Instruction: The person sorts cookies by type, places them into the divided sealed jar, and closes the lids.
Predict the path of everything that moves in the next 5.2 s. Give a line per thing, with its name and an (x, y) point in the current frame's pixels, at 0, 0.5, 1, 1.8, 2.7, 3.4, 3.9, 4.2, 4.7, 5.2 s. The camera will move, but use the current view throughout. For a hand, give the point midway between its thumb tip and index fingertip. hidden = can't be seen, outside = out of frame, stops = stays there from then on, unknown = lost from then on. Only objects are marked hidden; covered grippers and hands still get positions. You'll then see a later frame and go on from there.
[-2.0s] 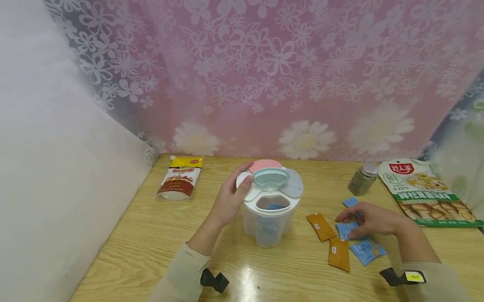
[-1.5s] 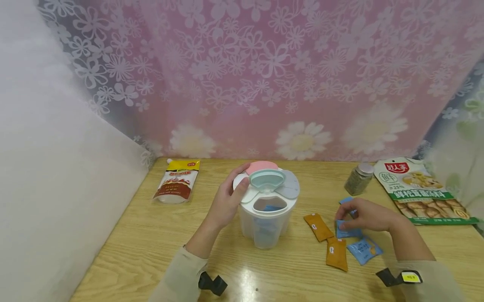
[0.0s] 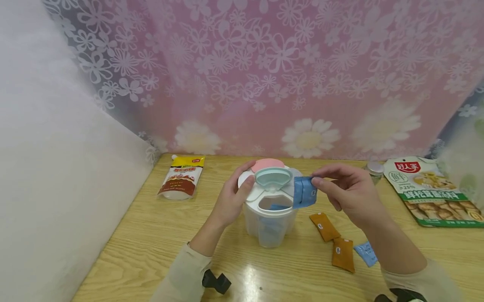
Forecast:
blue cookie packet: (305, 192) (275, 196) (277, 207) stops
blue cookie packet: (362, 210) (362, 210) (362, 210) (362, 210) (362, 210) (362, 210) (364, 210) (364, 211) (364, 207) (352, 202)
right hand: (321, 180) (293, 190) (290, 199) (326, 193) (357, 197) (365, 207) (364, 210) (363, 210) (364, 207) (356, 199)

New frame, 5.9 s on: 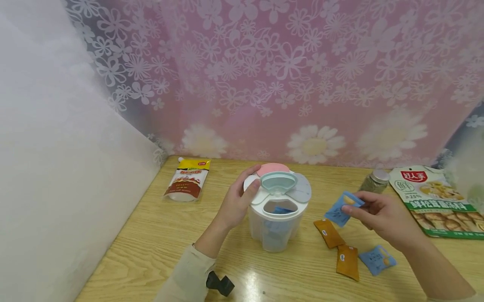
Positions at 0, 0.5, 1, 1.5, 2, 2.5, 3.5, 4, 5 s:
blue cookie packet: (344, 209) (323, 201) (301, 192) (277, 206) stops
blue cookie packet: (377, 260) (377, 260) (377, 260) (377, 260) (377, 260) (377, 260) (377, 260) (376, 259) (368, 240)
right hand: (349, 206) (331, 200) (313, 188) (299, 196) (310, 199) (335, 211) (376, 244) (378, 251) (370, 236)

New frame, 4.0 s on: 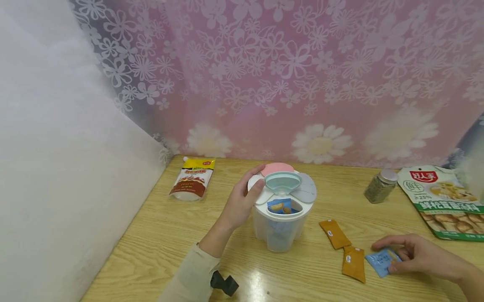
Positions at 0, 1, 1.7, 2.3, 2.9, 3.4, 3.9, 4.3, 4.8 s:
blue cookie packet: (383, 262) (375, 242) (348, 224) (326, 194) (287, 203) (284, 206) stops
right hand: (386, 253) (377, 238) (356, 218) (338, 189) (305, 196) (301, 205) (304, 204) (314, 200) (324, 190)

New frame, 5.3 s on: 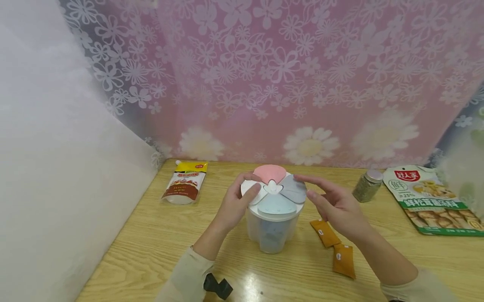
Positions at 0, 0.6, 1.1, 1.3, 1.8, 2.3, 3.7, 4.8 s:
left hand: (265, 183) (269, 192) (269, 192) (263, 186) (263, 184) (270, 189) (262, 178) (260, 176)
right hand: (307, 186) (293, 194) (294, 194) (300, 190) (297, 201) (295, 195) (325, 213) (330, 226)

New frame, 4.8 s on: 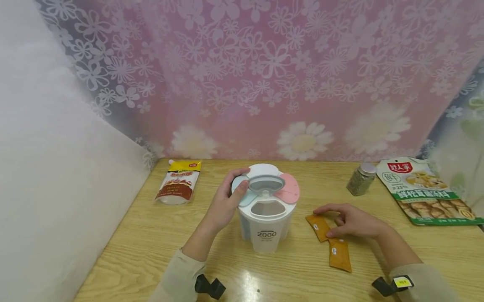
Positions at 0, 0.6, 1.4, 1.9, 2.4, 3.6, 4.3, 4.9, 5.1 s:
orange cookie packet: (320, 227) (322, 225) (319, 213) (298, 196) (272, 197) hidden hidden hidden hidden
right hand: (325, 221) (322, 218) (323, 201) (306, 186) (284, 191) (316, 211) (338, 228) (343, 240) (340, 243)

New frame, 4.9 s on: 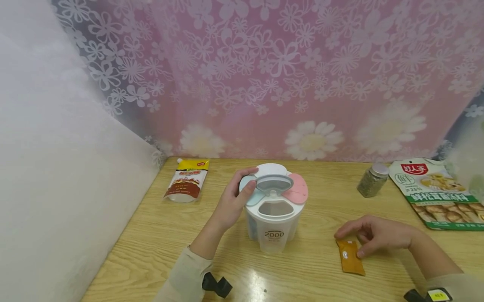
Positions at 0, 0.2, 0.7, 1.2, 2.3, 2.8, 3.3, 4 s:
orange cookie packet: (350, 257) (351, 257) (348, 258) (346, 258) (323, 224) (294, 196) hidden hidden
right hand: (352, 242) (350, 245) (348, 244) (349, 239) (337, 209) (314, 182) (298, 184) (291, 191)

